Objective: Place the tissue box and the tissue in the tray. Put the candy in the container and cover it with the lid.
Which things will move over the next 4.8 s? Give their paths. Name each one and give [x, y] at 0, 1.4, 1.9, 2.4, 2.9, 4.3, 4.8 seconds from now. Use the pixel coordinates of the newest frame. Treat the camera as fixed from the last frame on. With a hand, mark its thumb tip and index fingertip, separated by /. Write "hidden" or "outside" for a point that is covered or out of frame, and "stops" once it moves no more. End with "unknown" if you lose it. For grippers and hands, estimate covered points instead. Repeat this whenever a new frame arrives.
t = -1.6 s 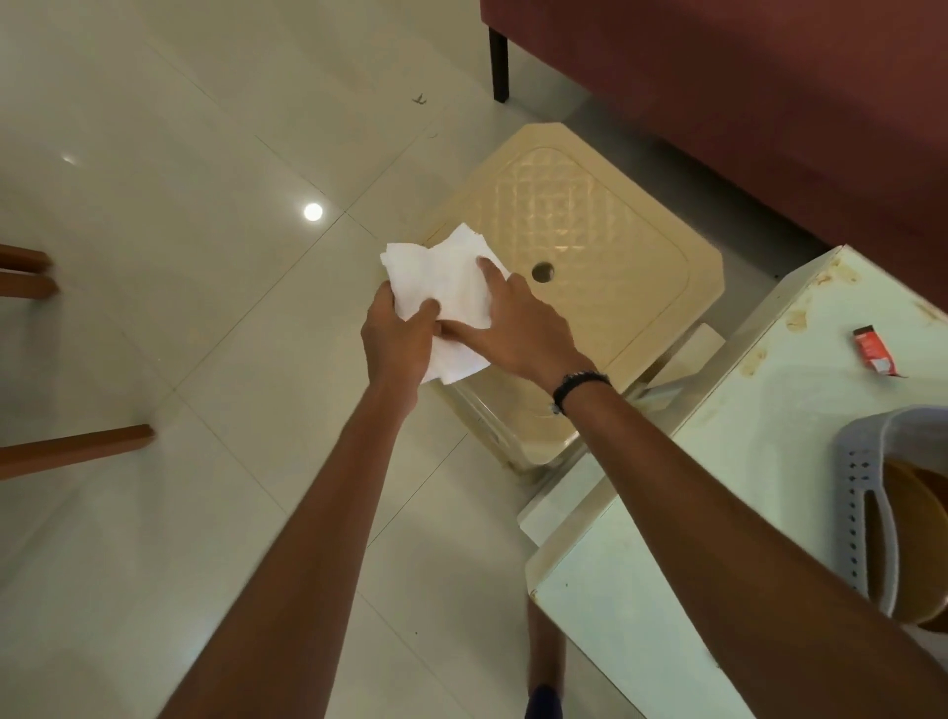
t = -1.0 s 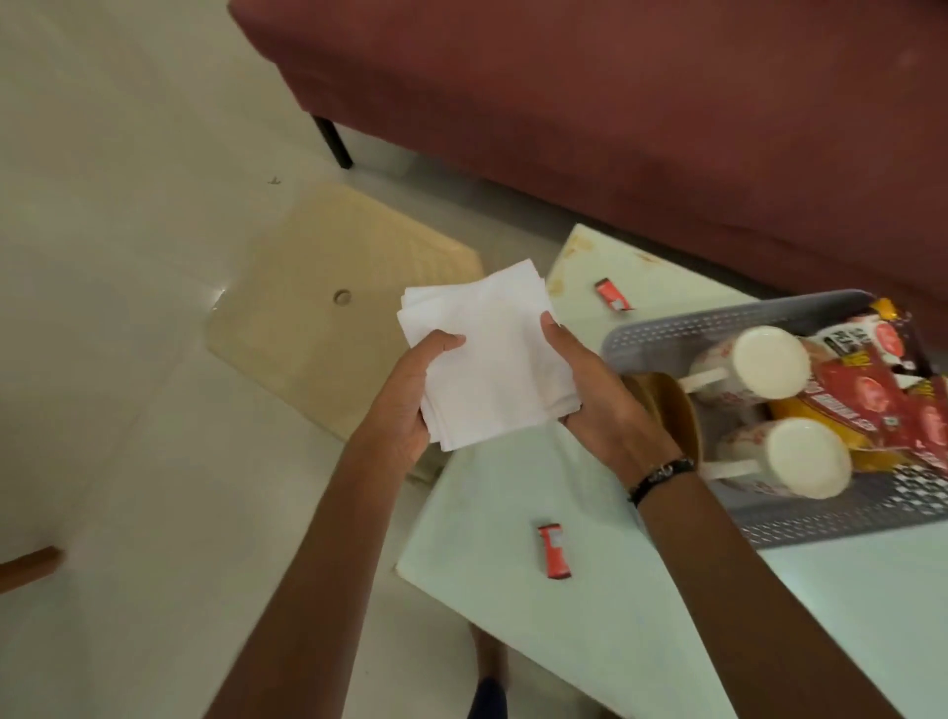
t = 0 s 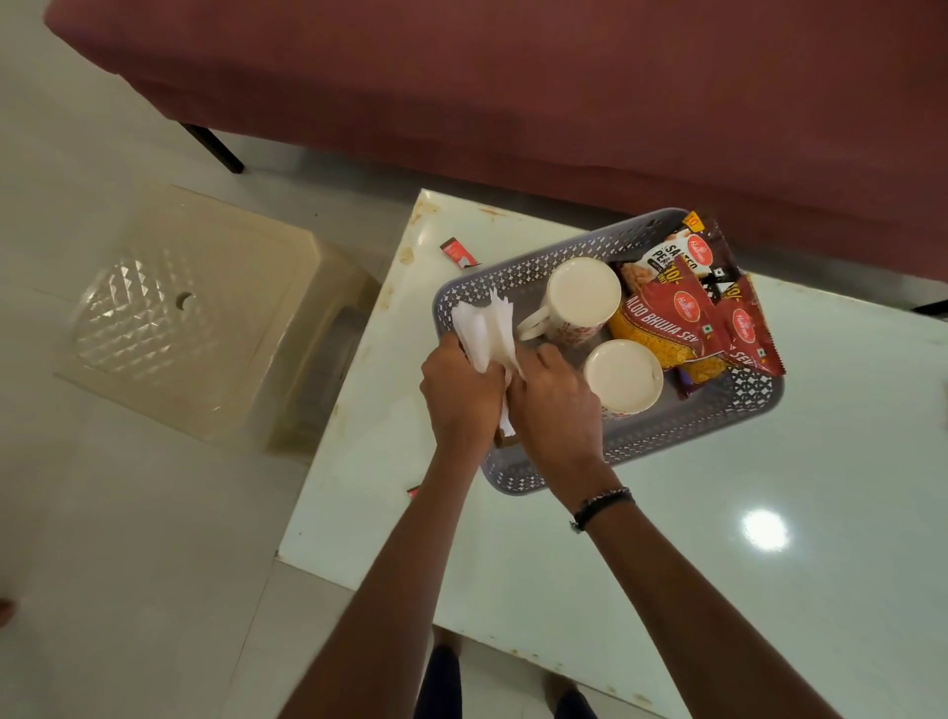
stack of white tissues: [489, 344] [652, 451] stops
gray perforated plastic tray: [607, 353] [590, 357] [602, 368] [746, 442] [758, 515] [742, 478] [742, 478]
left hand: [498, 356]/[472, 339] [463, 364]/[455, 373] [484, 375]/[484, 378] [577, 418]/[571, 396] [626, 460]/[621, 437] [789, 467]/[801, 422] outside
right hand: [517, 375]/[519, 349] [754, 289]/[752, 297] [773, 307]/[750, 319] outside outside outside outside

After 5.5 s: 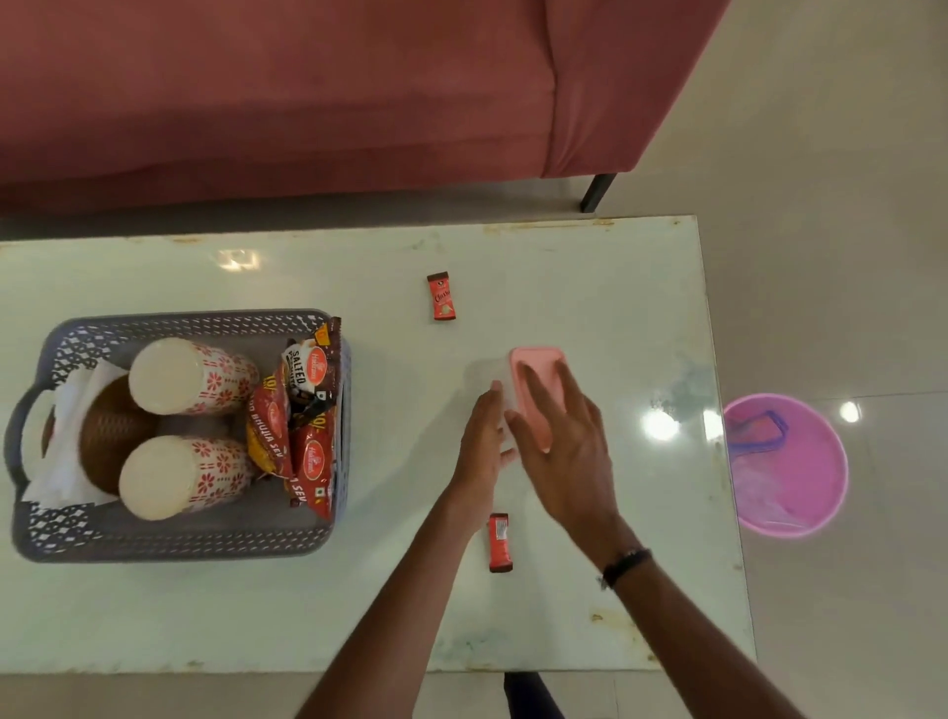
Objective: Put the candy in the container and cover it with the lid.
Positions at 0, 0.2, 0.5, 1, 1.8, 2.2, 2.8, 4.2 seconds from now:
pink container lid: [539, 393] [515, 423] [522, 395] [555, 417] [572, 415] stops
clear plastic container: [524, 403] [491, 424] [485, 425] [452, 421] [459, 416] stops
red wrapped candy: [501, 543] [501, 543] [501, 543] [501, 543] [495, 539] [471, 432] [465, 420] [482, 419]
red wrapped candy: [441, 297] [441, 297] [441, 297] [441, 297] [441, 297] [441, 297] [445, 293] [463, 415]
left hand: [507, 386]/[518, 386] [470, 376]/[505, 386] [450, 388]/[502, 399] [453, 407]/[452, 401] [436, 480]/[440, 476] [411, 415]/[414, 406] [450, 298]/[440, 283] outside
right hand: [511, 414]/[525, 367] [494, 447]/[497, 391] [518, 418]/[520, 369] [562, 429]/[554, 403] [493, 546]/[488, 520] [467, 447]/[466, 418] [476, 446]/[468, 419] outside

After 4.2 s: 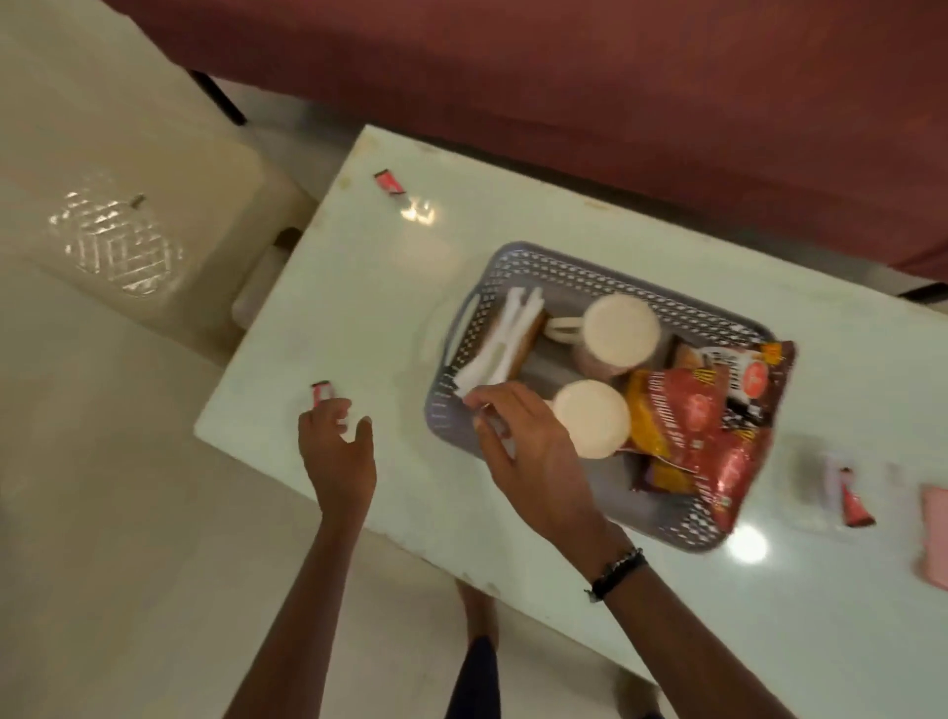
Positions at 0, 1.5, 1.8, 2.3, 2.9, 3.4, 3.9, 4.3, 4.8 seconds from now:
pink container lid: [936, 535] [936, 535] [936, 535] [936, 535] [936, 535] [933, 530] outside [873, 505] [868, 499]
clear plastic container: [837, 492] [837, 492] [837, 492] [837, 492] [837, 492] [837, 492] [851, 495] [865, 509] [848, 501]
red wrapped candy: [321, 394] [344, 288] [394, 308] [828, 468] [873, 489] [873, 489] [873, 489] hidden hidden
red wrapped candy: [390, 182] [374, 299] [448, 309] [905, 492] outside outside outside hidden hidden
left hand: [366, 424]/[351, 412] [357, 297]/[342, 300] [398, 304]/[410, 322] [849, 471]/[848, 499] [858, 516]/[866, 503] [856, 511]/[841, 463] [850, 507]/[835, 464] [882, 498]/[853, 464] [880, 503]/[843, 463]
right hand: [483, 417]/[471, 402] [386, 305]/[373, 297] [449, 308]/[446, 299] [899, 498]/[902, 484] outside [913, 568]/[939, 530] outside [938, 526]/outside [947, 518]/[942, 487]

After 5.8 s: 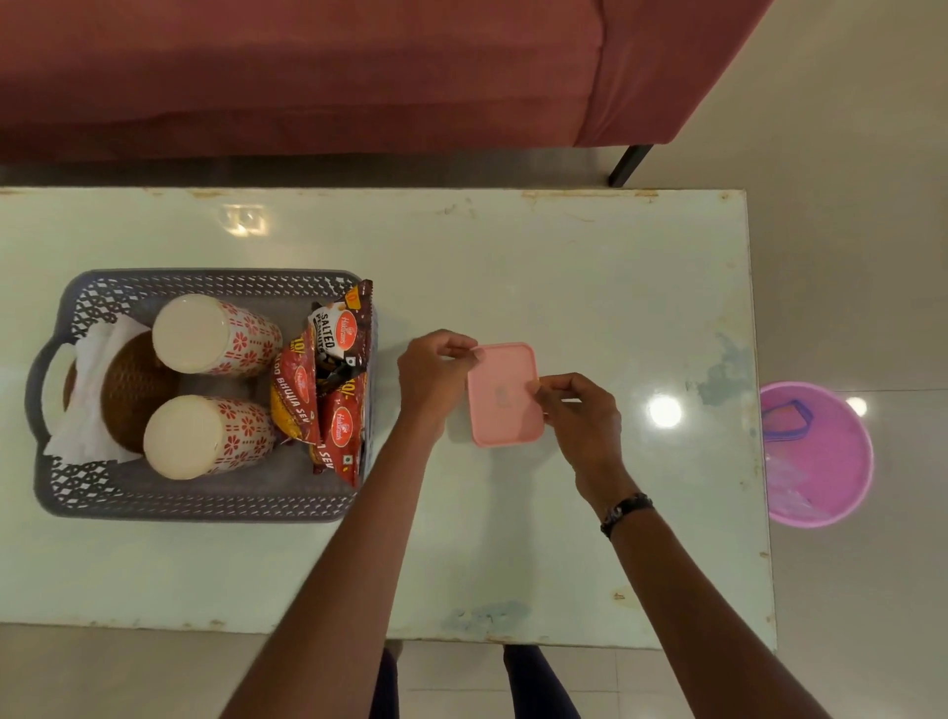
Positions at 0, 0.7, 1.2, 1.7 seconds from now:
pink container lid: [504, 394] [505, 390] [493, 391] [417, 391]
clear plastic container: [501, 399] [503, 396] [490, 396] [416, 396]
left hand: [482, 357]/[477, 347] [479, 356]/[473, 349] [468, 382]/[464, 350] [448, 482]/[432, 434]
right hand: [535, 382]/[537, 389] [524, 349]/[525, 349] [512, 414]/[530, 374] [441, 410]/[459, 362]

